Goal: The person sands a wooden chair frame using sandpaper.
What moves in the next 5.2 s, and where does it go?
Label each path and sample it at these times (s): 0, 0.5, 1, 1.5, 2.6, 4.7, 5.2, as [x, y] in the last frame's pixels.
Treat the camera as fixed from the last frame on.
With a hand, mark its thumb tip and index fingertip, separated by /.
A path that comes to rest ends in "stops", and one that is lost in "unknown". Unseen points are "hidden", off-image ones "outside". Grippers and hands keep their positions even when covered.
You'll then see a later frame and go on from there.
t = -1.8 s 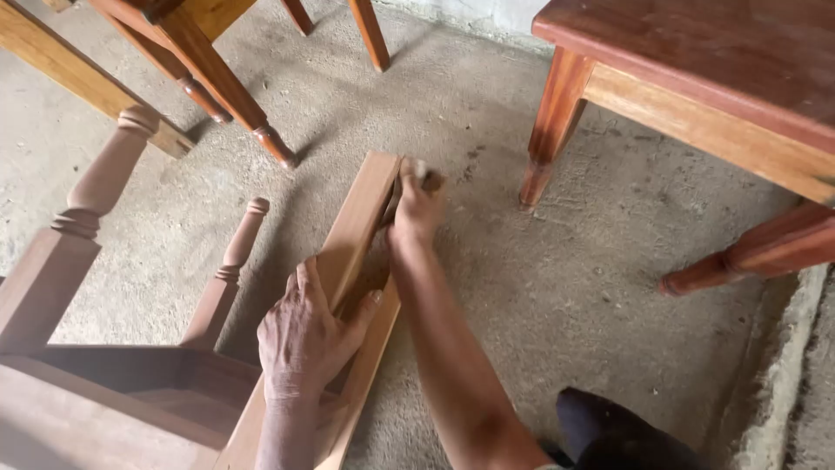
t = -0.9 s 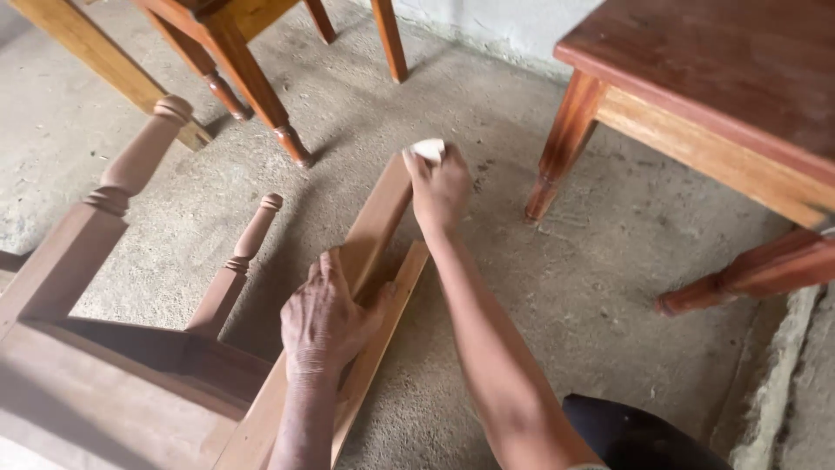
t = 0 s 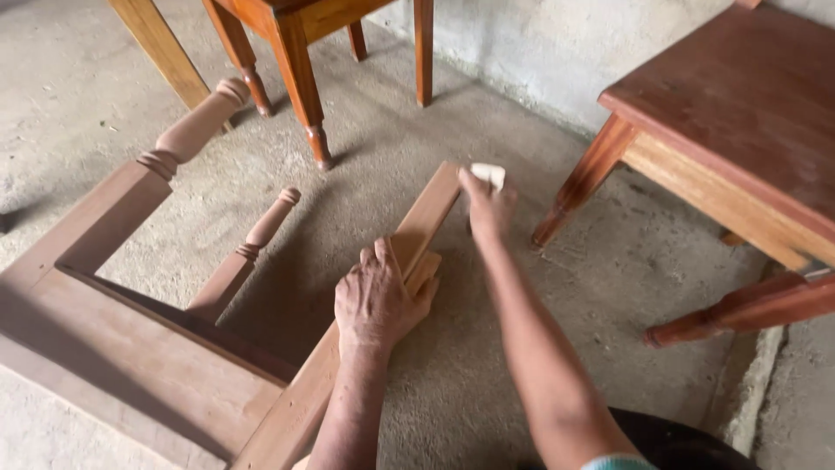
piece of sandpaper: [487, 175] [453, 214] [431, 203] [374, 275] [280, 425] [91, 343] [135, 379]
left hand: [432, 278]/[377, 240] [433, 257]/[365, 223] outside/[111, 448] outside [243, 438]/[290, 436] unknown
right hand: [464, 164]/[469, 163] [435, 213]/[442, 209] [407, 215]/[414, 215] [357, 297]/[367, 293] outside [77, 368]/[68, 344] [122, 398]/[109, 377]

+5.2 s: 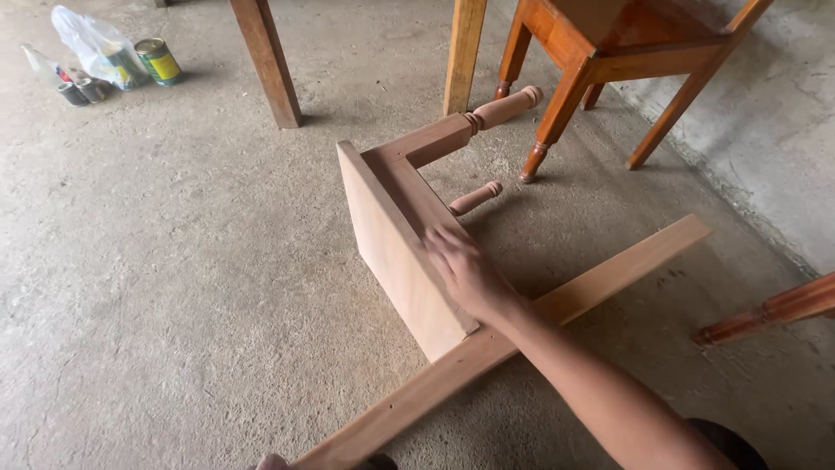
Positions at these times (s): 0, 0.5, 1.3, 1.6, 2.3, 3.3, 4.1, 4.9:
piece of sandpaper: [441, 248] [454, 316] [479, 326] [463, 316] [425, 271] [425, 267] [404, 273] [416, 278]
right hand: [432, 255]/[425, 239] [455, 317]/[447, 307] [452, 295]/[433, 286] [450, 308]/[439, 302] [432, 278]/[420, 273] [443, 274]/[428, 271] [411, 285]/[404, 287] [428, 288]/[414, 286]

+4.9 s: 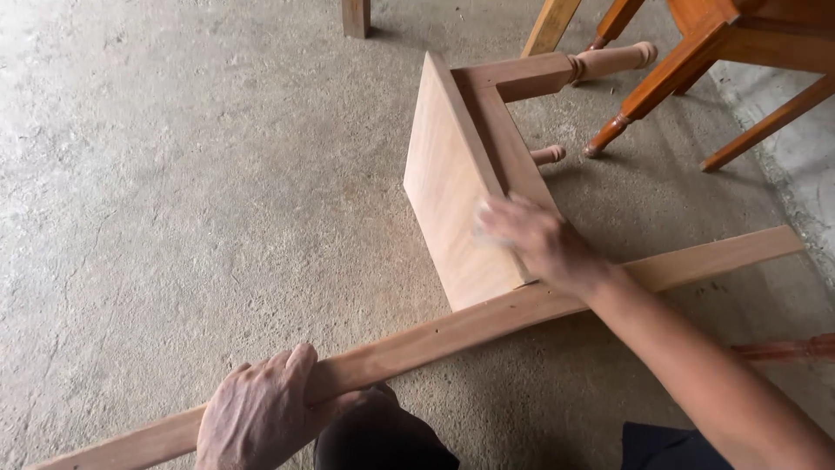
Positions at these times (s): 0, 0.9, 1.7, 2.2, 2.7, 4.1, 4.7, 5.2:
piece of sandpaper: [485, 222] [505, 255] [533, 274] [511, 319] [519, 313] [552, 357] [515, 294] [525, 321]
left hand: [356, 395]/[303, 380] [353, 403]/[306, 382] [341, 393]/[306, 362] [409, 244]/[381, 227] [454, 353]/[438, 327] [456, 335]/[436, 323] [463, 341]/[445, 336] [466, 340]/[449, 334]
right hand: [496, 235]/[481, 230] [517, 277]/[499, 264] [511, 288]/[504, 272] [528, 282]/[544, 283] [515, 267]/[532, 274] [544, 298]/[554, 305] [532, 257]/[539, 270] [535, 257]/[544, 273]

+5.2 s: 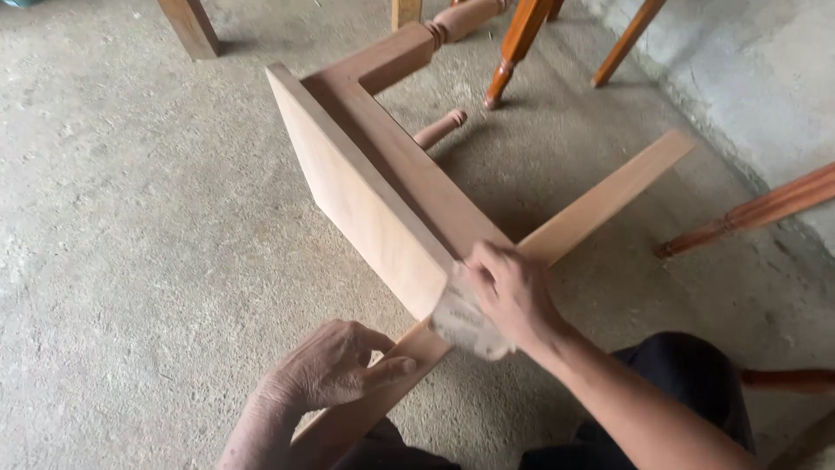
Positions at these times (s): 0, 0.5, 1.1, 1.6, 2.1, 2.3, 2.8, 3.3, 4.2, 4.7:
piece of sandpaper: [467, 317] [428, 274] [420, 286] [393, 250] [399, 252] [372, 218] [376, 213] [331, 169] [276, 89] [297, 114]
left hand: [412, 365]/[398, 358] [411, 364]/[396, 360] [410, 360]/[395, 358] [401, 355]/[393, 355] [410, 360]/[396, 362] [402, 359]/[396, 362] [404, 351]/[390, 359] [407, 351]/[396, 359] [393, 336]/[388, 351] [388, 339]/[383, 352]
right hand: [454, 247]/[468, 260] [438, 231]/[454, 244] [412, 227]/[425, 241] [389, 206]/[406, 213] [377, 196]/[396, 201] [365, 175]/[380, 182] [357, 158]/[373, 167] [318, 117]/[334, 126] [278, 54]/[299, 62] [286, 55]/[300, 67]

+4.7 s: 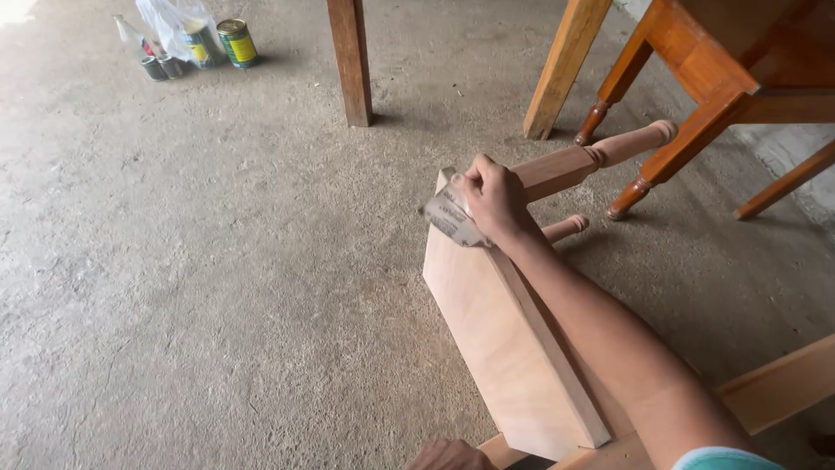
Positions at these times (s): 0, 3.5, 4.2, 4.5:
piece of sandpaper: [453, 215] [457, 208] [452, 195] [517, 325]
right hand: [459, 167]/[469, 179] [462, 166]/[474, 177] [459, 160]/[473, 172] [516, 262]/[528, 282]

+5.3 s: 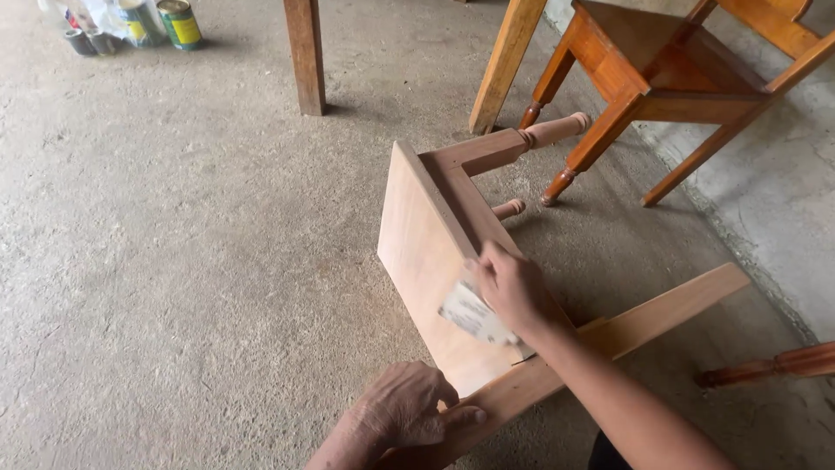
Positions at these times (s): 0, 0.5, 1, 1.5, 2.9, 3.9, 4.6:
piece of sandpaper: [474, 312] [446, 265] [468, 293] [439, 243] [392, 175] [469, 304] [484, 295]
left hand: [483, 418]/[448, 419] [484, 421]/[444, 425] [481, 416]/[438, 430] [479, 419]/[443, 425] [456, 408]/[455, 412] [477, 412]/[441, 425] [477, 415]/[446, 422]
right hand: [464, 255]/[479, 269] [445, 227]/[459, 238] [456, 240]/[471, 252] [435, 204]/[450, 216] [388, 145]/[404, 147] [462, 263]/[478, 273] [484, 243]/[495, 258]

